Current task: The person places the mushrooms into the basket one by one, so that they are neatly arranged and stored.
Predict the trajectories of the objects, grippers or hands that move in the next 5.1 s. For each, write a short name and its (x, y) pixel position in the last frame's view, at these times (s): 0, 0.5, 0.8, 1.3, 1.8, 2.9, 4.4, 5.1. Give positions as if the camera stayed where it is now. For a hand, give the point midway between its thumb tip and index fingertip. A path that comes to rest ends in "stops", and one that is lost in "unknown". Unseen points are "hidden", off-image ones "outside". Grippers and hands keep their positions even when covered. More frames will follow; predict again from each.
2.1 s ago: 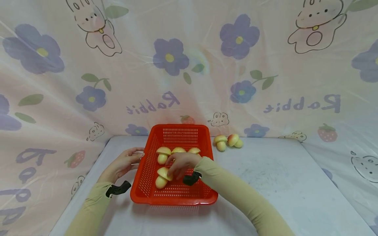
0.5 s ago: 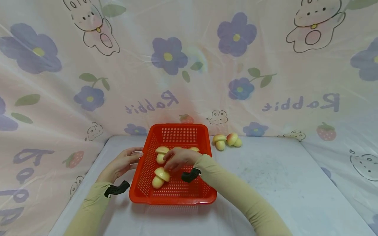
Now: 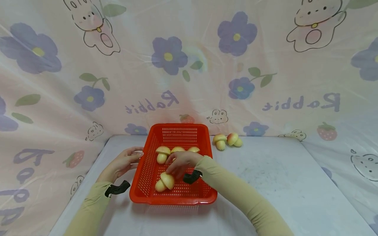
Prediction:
yellow toy mushroom: (165, 182) (163, 181) (162, 180) (158, 176) stops
right hand: (167, 170) (166, 181) (164, 178) (160, 172) (162, 170) (199, 138) (248, 137) (241, 137)

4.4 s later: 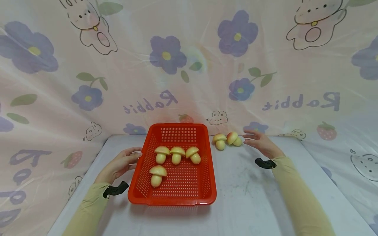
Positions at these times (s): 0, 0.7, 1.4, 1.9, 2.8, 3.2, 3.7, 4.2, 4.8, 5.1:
yellow toy mushroom: (234, 139) (234, 139) (234, 138) (236, 141) (242, 144) (241, 146) (237, 145) (234, 141) (219, 142) (211, 143)
right hand: (247, 136) (240, 137) (237, 137) (238, 138) (245, 139) (246, 142) (241, 140) (238, 134) (222, 135) (212, 136)

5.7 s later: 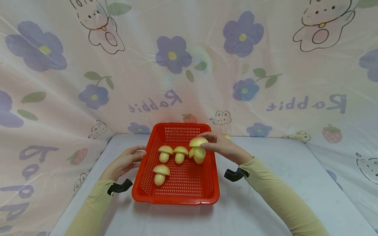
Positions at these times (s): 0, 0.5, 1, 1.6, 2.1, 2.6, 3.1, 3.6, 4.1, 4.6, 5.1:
yellow toy mushroom: (199, 147) (187, 151) (181, 157) (178, 164) (179, 169) (179, 171) (180, 173) stops
right hand: (199, 143) (188, 146) (181, 153) (179, 160) (178, 164) (179, 167) (181, 169) stops

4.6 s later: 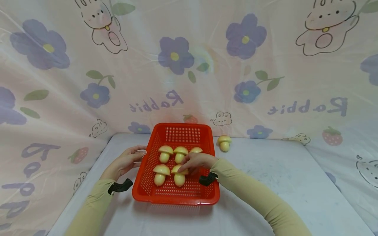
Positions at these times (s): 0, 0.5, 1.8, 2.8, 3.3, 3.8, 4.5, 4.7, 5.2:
right hand: (181, 171) (181, 171) (184, 157) (211, 137) (225, 136) (236, 138) (239, 141) (237, 141) (233, 139)

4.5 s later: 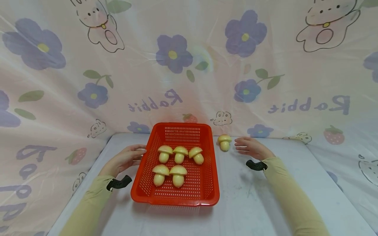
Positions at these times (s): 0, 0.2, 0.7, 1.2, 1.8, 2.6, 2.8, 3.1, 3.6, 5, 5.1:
yellow toy mushroom: (224, 142) (224, 142) (224, 142) (224, 142) (223, 142) (225, 146) (227, 148) (229, 149) (234, 152) (209, 150) (206, 151)
right hand: (239, 140) (237, 140) (233, 138) (230, 137) (228, 139) (229, 141) (231, 143) (234, 144) (240, 147) (214, 142) (211, 143)

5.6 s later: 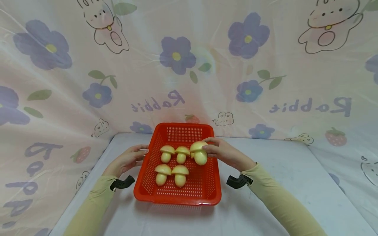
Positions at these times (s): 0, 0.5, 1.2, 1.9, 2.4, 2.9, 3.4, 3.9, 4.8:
yellow toy mushroom: (200, 152) (197, 154) (194, 160) (194, 162) (195, 169) (197, 170) (198, 172) stops
right hand: (203, 146) (196, 148) (195, 156) (193, 158) (193, 164) (195, 166) (196, 169) (196, 170) (197, 165)

